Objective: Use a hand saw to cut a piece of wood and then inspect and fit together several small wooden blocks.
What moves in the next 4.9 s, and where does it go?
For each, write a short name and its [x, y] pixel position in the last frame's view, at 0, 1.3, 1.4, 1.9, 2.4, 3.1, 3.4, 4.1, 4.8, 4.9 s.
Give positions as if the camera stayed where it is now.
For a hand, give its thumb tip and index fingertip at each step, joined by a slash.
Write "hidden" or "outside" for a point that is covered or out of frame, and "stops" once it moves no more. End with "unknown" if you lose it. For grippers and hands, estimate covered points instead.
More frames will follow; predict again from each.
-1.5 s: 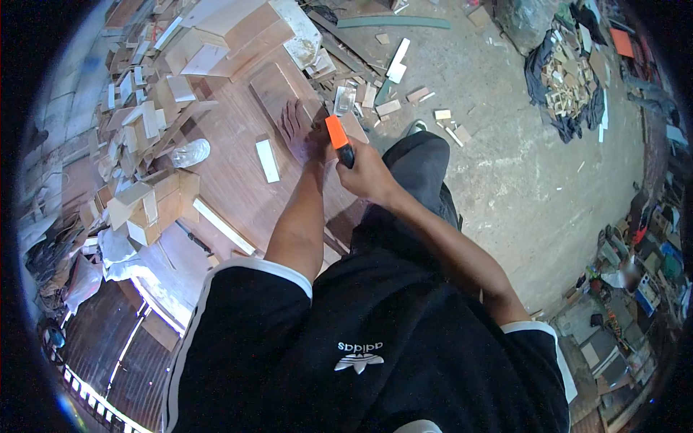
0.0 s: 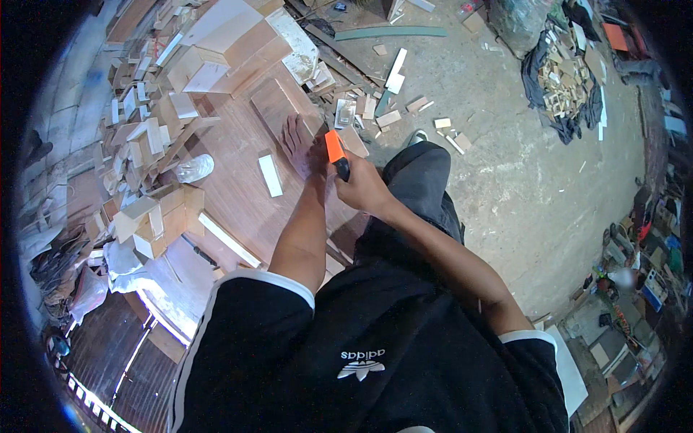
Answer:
hand saw with orange and black handle: [331, 140] [347, 176] [331, 153] [350, 195] [333, 145] [331, 144] [334, 162] [336, 156] [328, 132] [327, 129]
right hand: [339, 178]/[337, 164] [359, 230]/[352, 209] [341, 193]/[339, 175] [359, 272]/[360, 245] [340, 182]/[338, 166] [334, 177]/[332, 165] [344, 207]/[340, 192] [344, 196]/[341, 181] [330, 150]/[329, 148] [329, 144]/[330, 143]

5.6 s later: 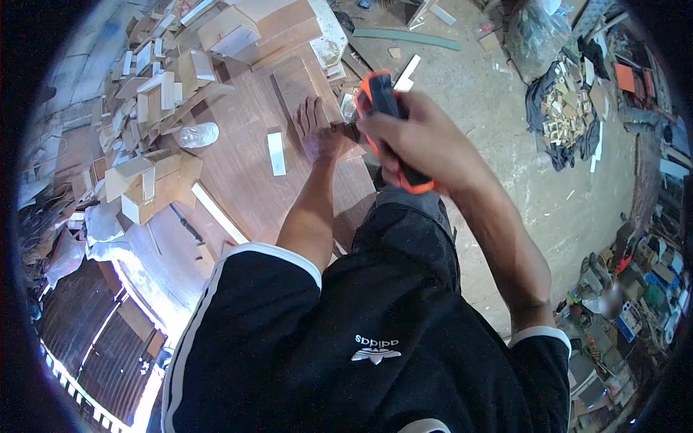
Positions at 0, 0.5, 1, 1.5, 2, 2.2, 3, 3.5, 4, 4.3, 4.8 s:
hand saw with orange and black handle: [368, 114] [414, 197] [427, 172] [372, 83] [377, 77] [413, 91] [452, 145] [467, 175] [462, 247] [406, 253] [338, 213]
L-shaped plywood board with one white face: [311, 113] [312, 108] [315, 107] [315, 109] [316, 112] [313, 113] [304, 115] [328, 116] [296, 201] [301, 255] [344, 320]
right hand: [358, 125]/[365, 130] [405, 245]/[404, 202] [362, 145]/[361, 128] [334, 91]/[339, 90] [363, 87]/[371, 93] [412, 107]/[416, 110] [448, 151]/[449, 148] [447, 154]/[451, 153] [455, 223]/[451, 202] [424, 217]/[414, 201] [374, 208]/[355, 197]

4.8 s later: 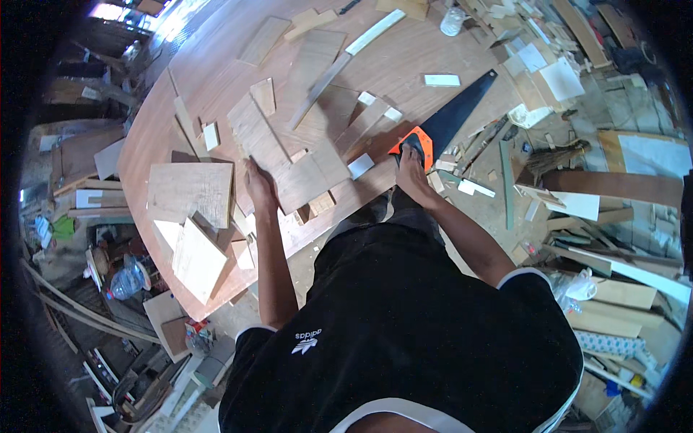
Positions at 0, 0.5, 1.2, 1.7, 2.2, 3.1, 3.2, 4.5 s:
L-shaped plywood board with one white face: [277, 160] [265, 181] [265, 179] [268, 179] [274, 178] [277, 183] [277, 183] [263, 182]
small white-faced wooden block: [361, 166] [355, 168] [323, 185] [312, 213] [321, 210] stops
left hand: [246, 158]/[258, 150] [237, 187]/[242, 176] [229, 167]/[249, 163] [229, 164]/[250, 169] [233, 161]/[254, 165] [236, 163]/[252, 180] [237, 163]/[253, 180] [219, 171]/[242, 179]
right hand: [399, 167]/[405, 148] [353, 178]/[368, 148] [368, 198]/[337, 138] [357, 225]/[318, 165] [358, 225]/[322, 168] [361, 230]/[331, 170] [361, 230]/[332, 171] [361, 226]/[326, 189]

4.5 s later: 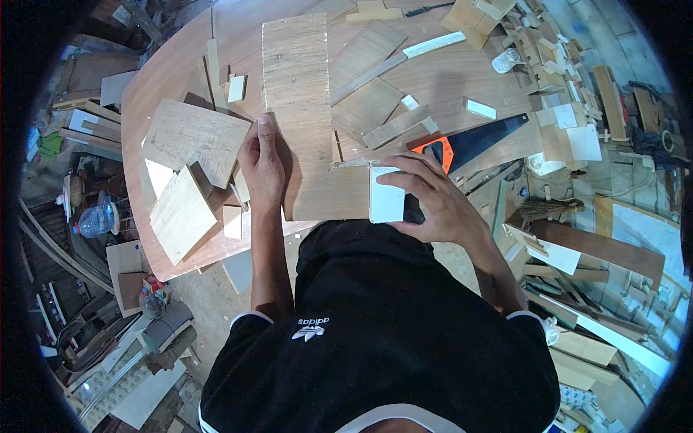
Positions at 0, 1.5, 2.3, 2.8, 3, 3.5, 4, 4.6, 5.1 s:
L-shaped plywood board with one white face: [306, 146] [299, 139] [312, 139] [319, 131] [322, 125] [326, 155] [343, 150] [402, 146] [455, 123]
small white-faced wooden block: [387, 194] [396, 171] [418, 163] [417, 142] [423, 141] [421, 171] [393, 194] [423, 184] [467, 163]
left hand: [263, 117]/[281, 135] [253, 133]/[271, 121] [257, 136]/[282, 153] [274, 132]/[297, 142] [277, 127]/[299, 134] [315, 124]/[345, 121] [315, 116]/[370, 105] [383, 108]/[393, 104] [269, 109]/[324, 72]
right hand: [396, 221]/[383, 173] [401, 188]/[417, 163] [429, 169]/[435, 152] [414, 163]/[425, 135] [421, 160]/[435, 135] [430, 185]/[424, 148] [399, 218]/[397, 178] [425, 212]/[418, 163] [471, 182]/[466, 144]

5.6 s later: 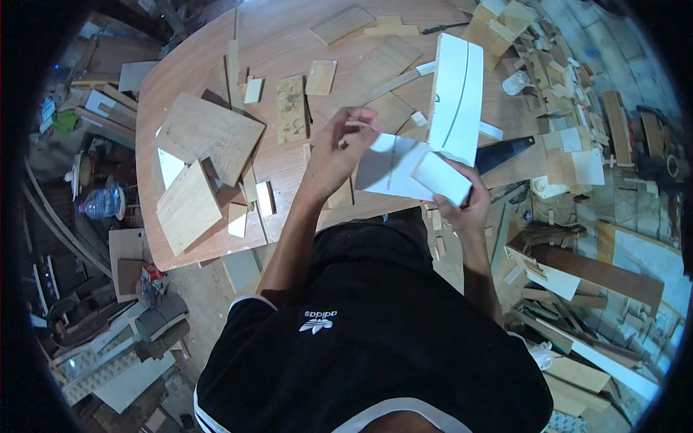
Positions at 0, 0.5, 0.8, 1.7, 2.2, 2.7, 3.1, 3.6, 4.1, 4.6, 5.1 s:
L-shaped plywood board with one white face: [448, 141] [444, 138] [447, 138] [448, 139] [458, 138] [466, 144] [471, 146] [466, 142] [465, 144] [466, 148] [477, 158]
small white-faced wooden block: [442, 179] [428, 179] [426, 180] [361, 156] [369, 158] [365, 158] [363, 156] [369, 149] [362, 155] [362, 156] [367, 160]
left hand: [376, 129]/[371, 116] [419, 189]/[403, 152] [418, 189]/[402, 153] [362, 141]/[355, 123] [369, 147]/[357, 122] [361, 151]/[347, 132] [349, 149]/[351, 130] [382, 153]/[349, 115] [386, 158]/[346, 131] [388, 159]/[347, 131] [390, 166]/[347, 136]
right hand: [433, 196]/[446, 162] [414, 198]/[433, 163] [414, 199]/[435, 161] [459, 173]/[475, 145] [464, 178]/[479, 149] [464, 189]/[480, 157] [463, 189]/[481, 158] [462, 182]/[481, 154] [462, 183]/[478, 153] [461, 189]/[480, 158] [467, 200]/[484, 164]

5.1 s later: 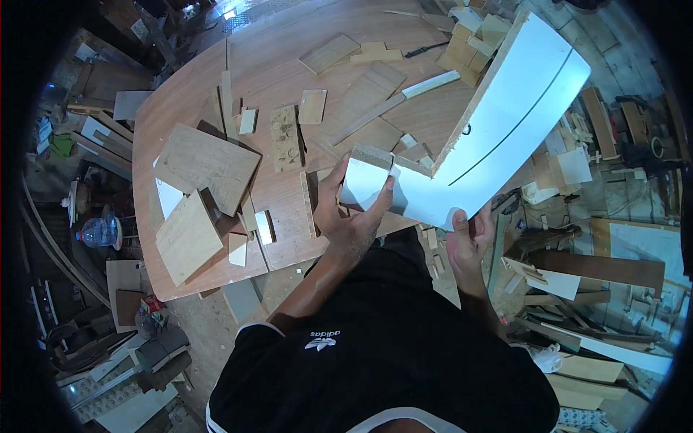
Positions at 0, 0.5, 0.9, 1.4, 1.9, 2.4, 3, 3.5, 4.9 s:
L-shaped plywood board with one white face: [468, 171] [467, 168] [465, 162] [465, 161] [466, 164] [468, 163] [467, 165] [470, 170] [452, 161]
small white-faced wooden block: [366, 182] [368, 175] [369, 172] [376, 171] [376, 175] [371, 174] [371, 176] [377, 180] [370, 174]
left hand: [388, 186]/[346, 160] [392, 180]/[354, 155] [395, 175]/[356, 152] [395, 176]/[361, 155] [380, 172]/[360, 140] [392, 179]/[356, 143] [393, 181]/[360, 145] [397, 187]/[362, 149] [386, 178]/[356, 152]
right hand: [462, 211]/[474, 177] [462, 207]/[475, 174] [463, 202]/[473, 170] [462, 200]/[475, 170] [465, 201]/[478, 171] [463, 201]/[478, 171] [463, 204]/[477, 173] [467, 208]/[477, 176] [454, 197]/[468, 172]

